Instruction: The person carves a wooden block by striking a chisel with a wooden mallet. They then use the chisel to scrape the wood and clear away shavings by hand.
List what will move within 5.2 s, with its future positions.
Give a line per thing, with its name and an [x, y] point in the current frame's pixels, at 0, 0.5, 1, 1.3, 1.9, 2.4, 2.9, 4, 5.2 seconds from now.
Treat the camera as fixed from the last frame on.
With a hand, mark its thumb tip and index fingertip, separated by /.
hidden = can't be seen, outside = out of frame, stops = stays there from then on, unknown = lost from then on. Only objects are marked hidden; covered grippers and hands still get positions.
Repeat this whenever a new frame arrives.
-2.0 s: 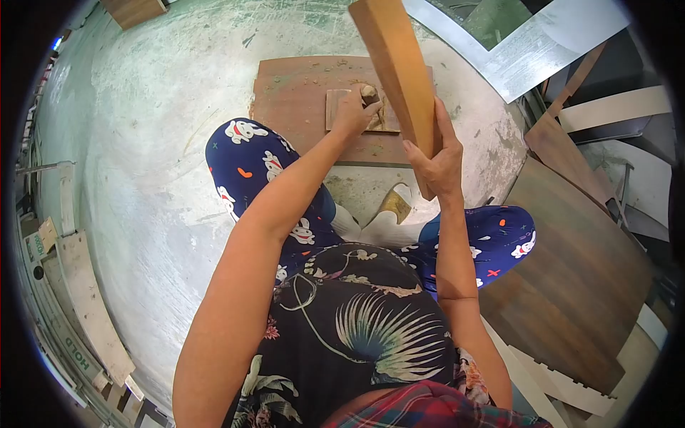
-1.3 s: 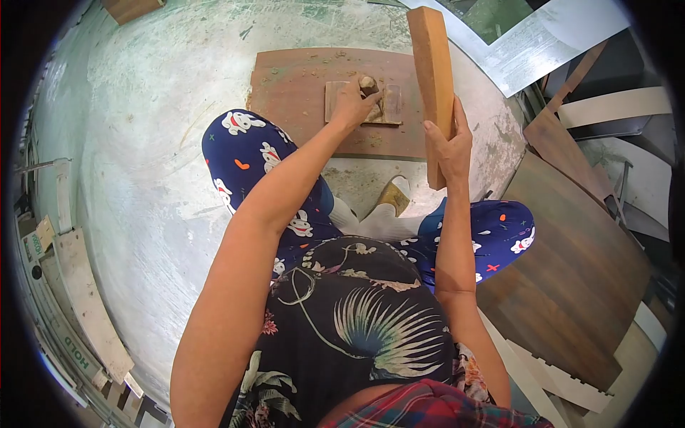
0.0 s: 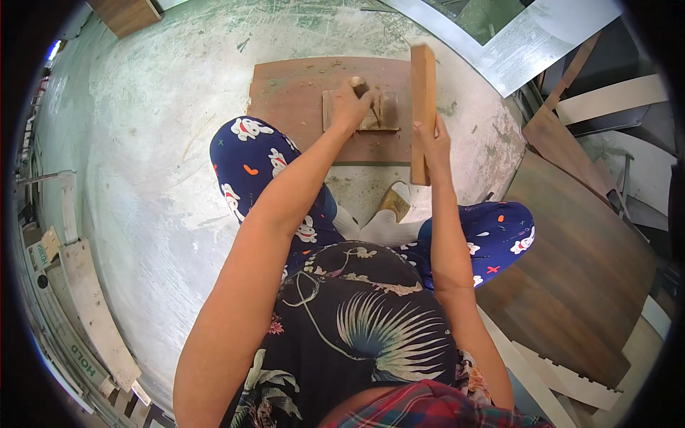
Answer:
wood-handled chisel: [362, 90] [320, 76] [304, 75] [296, 81] [285, 87] [281, 97] [316, 96] [344, 94] [349, 93]
long wooden block mallet: [424, 112] [386, 130] [378, 122] [384, 121] [382, 111] [396, 75] [435, 58] [422, 79] [423, 84]
left hand: [373, 92]/[357, 82] [327, 71]/[306, 68] [311, 67]/[293, 75] [306, 75]/[280, 79] [296, 85]/[272, 83] [290, 88]/[273, 90] [327, 94]/[317, 91] [356, 95]/[345, 91] [362, 94]/[350, 90]
right hand: [414, 127]/[425, 112] [379, 152]/[402, 129] [365, 141]/[385, 125] [370, 144]/[395, 119] [373, 115]/[377, 110] [392, 86]/[392, 79] [435, 86]/[431, 62] [417, 108]/[421, 77] [416, 113]/[423, 81]

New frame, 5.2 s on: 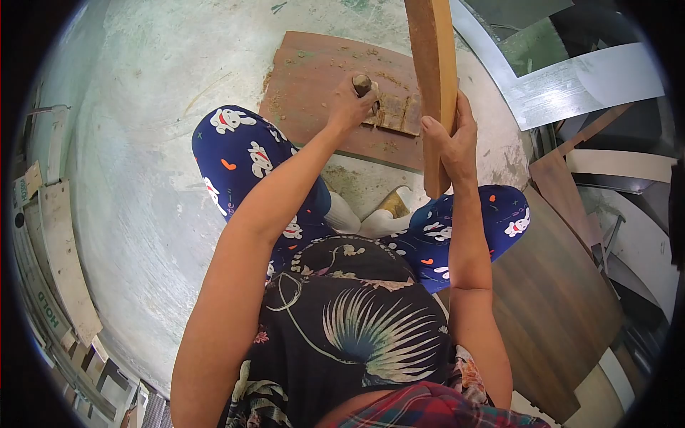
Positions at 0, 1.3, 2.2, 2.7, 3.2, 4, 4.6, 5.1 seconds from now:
wood-handled chisel: [364, 87] [363, 92] [366, 89] [375, 93] [377, 94] [381, 96] [368, 91] [376, 98]
long wooden block mallet: [438, 91] [383, 94] [430, 89] [429, 90] [421, 86] [408, 95] [427, 90] [449, 88]
left hand: [377, 90]/[366, 84] [375, 89]/[364, 81] [377, 93]/[369, 87] [384, 98]/[374, 88] [387, 100]/[379, 91] [391, 105]/[383, 91] [376, 95]/[367, 87] [383, 102]/[374, 90]
right hand: [424, 118]/[439, 89] [402, 121]/[403, 68] [431, 117]/[447, 64] [425, 121]/[442, 58] [421, 117]/[432, 61] [419, 128]/[425, 76] [431, 121]/[443, 72] [449, 116]/[467, 73]

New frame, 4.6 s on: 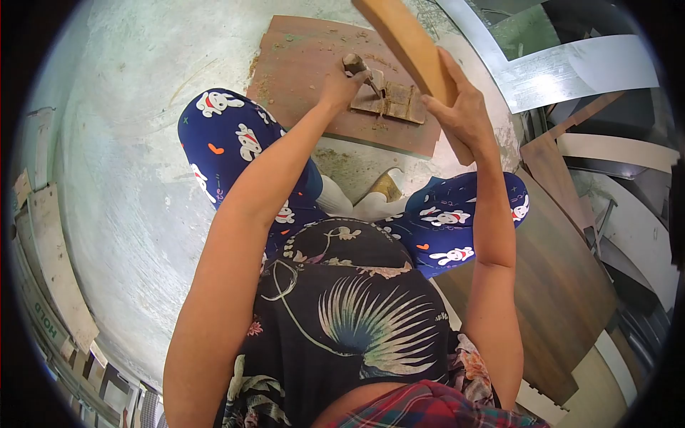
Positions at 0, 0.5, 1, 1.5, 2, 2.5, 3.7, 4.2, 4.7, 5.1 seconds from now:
wood-handled chisel: [360, 71] [368, 78] [329, 54] [319, 45] [384, 66] outside [254, 58] [274, 70] [281, 79] [291, 79]
long wooden block mallet: [426, 66] [448, 65] [413, 98] [382, 105] [370, 155] [370, 155] [385, 108] [385, 105] [436, 95] [440, 103]
left hand: [369, 75]/[359, 68] [376, 82]/[365, 71] [327, 48]/[311, 47] [310, 40]/[311, 47] [384, 85]/[375, 52] [336, 123]/[329, 83] [273, 81]/[264, 86] [286, 93]/[267, 89] [294, 98]/[270, 95] [305, 92]/[281, 95]
right hand: [429, 99]/[440, 50] [447, 94]/[464, 53] [410, 107]/[418, 85] [380, 115]/[393, 99] [394, 35]/[370, 43] outside [362, 70]/[380, 66] [370, 126]/[392, 108] [417, 97]/[421, 104] [428, 102]/[427, 111]

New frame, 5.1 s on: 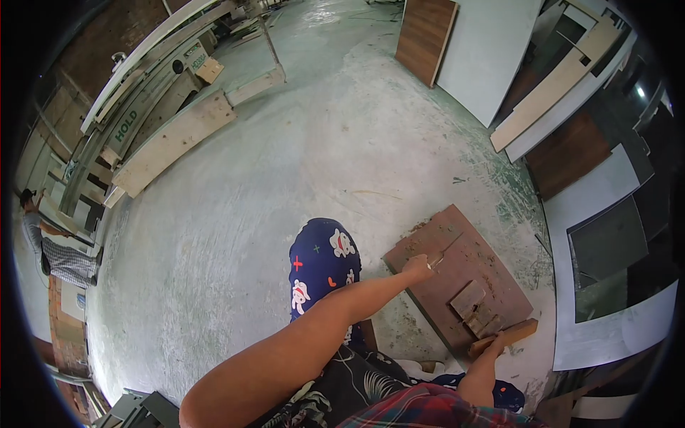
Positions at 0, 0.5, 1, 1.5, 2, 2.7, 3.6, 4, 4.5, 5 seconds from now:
wood-handled chisel: [438, 259] [436, 258] [427, 249] [397, 217] [408, 233] [402, 234] [375, 250] [400, 246] [420, 238] [428, 228]
long wooden block mallet: [505, 337] [506, 338] [501, 322] [500, 316] [500, 315] [501, 310] [492, 300] [489, 290] [474, 278] [461, 268]
left hand: [438, 273]/[424, 263] [438, 271]/[424, 262] [425, 257]/[418, 244] [399, 231]/[391, 227] [402, 246]/[397, 237] [397, 247]/[391, 239] [374, 258]/[366, 253] [395, 256]/[393, 246] [408, 246]/[407, 235] [413, 236]/[416, 232]
right hand: [498, 332]/[493, 338] [496, 333]/[496, 343] [490, 319]/[496, 327] [488, 315]/[499, 325] [488, 316]/[499, 324] [489, 312]/[497, 316] [482, 307]/[489, 307] [478, 295]/[483, 299] [464, 287]/[470, 285] [451, 281]/[457, 280]

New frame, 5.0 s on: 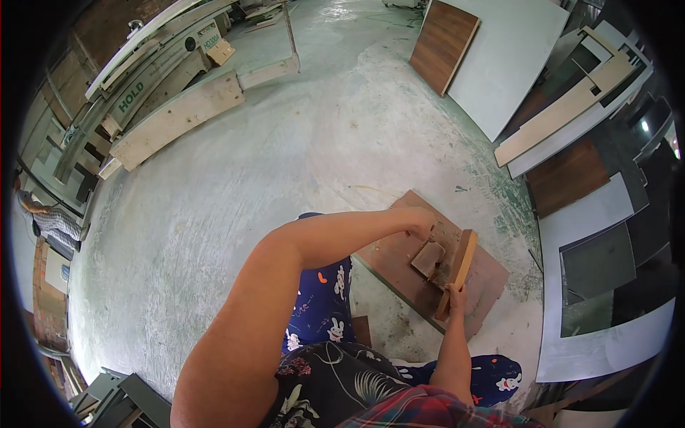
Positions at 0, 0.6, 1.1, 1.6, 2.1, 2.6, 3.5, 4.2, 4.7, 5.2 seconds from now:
wood-handled chisel: [433, 230] [440, 243] [438, 255] [437, 262] [441, 252] stops
long wooden block mallet: [458, 273] [510, 264] [511, 274] [504, 274] [499, 272] [498, 271] [461, 307] [493, 306] [493, 306] [462, 310]
left hand: [420, 236]/[421, 233] [445, 240]/[442, 234] [443, 246]/[441, 246] [441, 253]/[438, 252] [447, 259]/[444, 253] stops
right hand: [448, 284]/[453, 284] [500, 273]/[503, 270] [501, 284]/[503, 279] [494, 284]/[498, 277] [486, 284]/[490, 278] [483, 286]/[492, 278] [450, 299]/[465, 297] outside/[450, 410] outside/[397, 420] [448, 315]/[464, 326]

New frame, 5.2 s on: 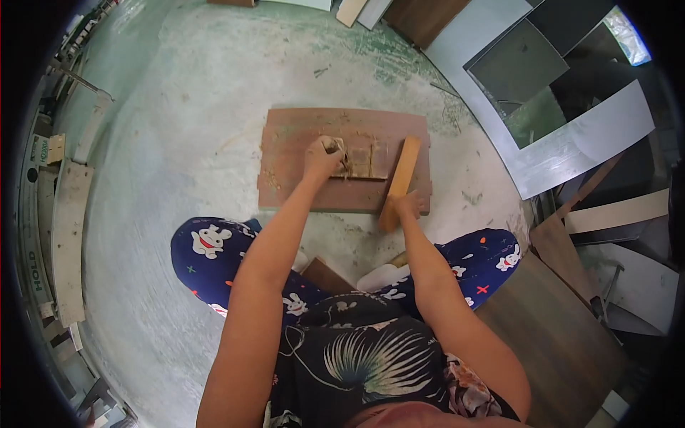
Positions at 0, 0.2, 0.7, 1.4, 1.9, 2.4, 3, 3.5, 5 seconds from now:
wood-handled chisel: [333, 148] [334, 149] [330, 147] [332, 145] [337, 146] [333, 149] [333, 149] [332, 153] [366, 146]
long wooden block mallet: [400, 183] [398, 181] [397, 155] [363, 123] [365, 134] [360, 156] [395, 140] [363, 162] [413, 145]
left hand: [342, 153]/[337, 147] [343, 151]/[337, 145] [340, 152]/[336, 147] [340, 152]/[335, 144] [344, 152]/[338, 143] [343, 150]/[333, 142] [341, 154]/[334, 149] [343, 155]/[334, 148] [371, 155]/[366, 142]
right hand: [390, 196]/[414, 195] [380, 199]/[405, 194] [390, 164]/[394, 164] [375, 167]/[385, 119] [378, 177]/[385, 133] [378, 184]/[381, 147] [401, 173]/[409, 137] [380, 191]/[383, 152] [413, 175]/[428, 143]

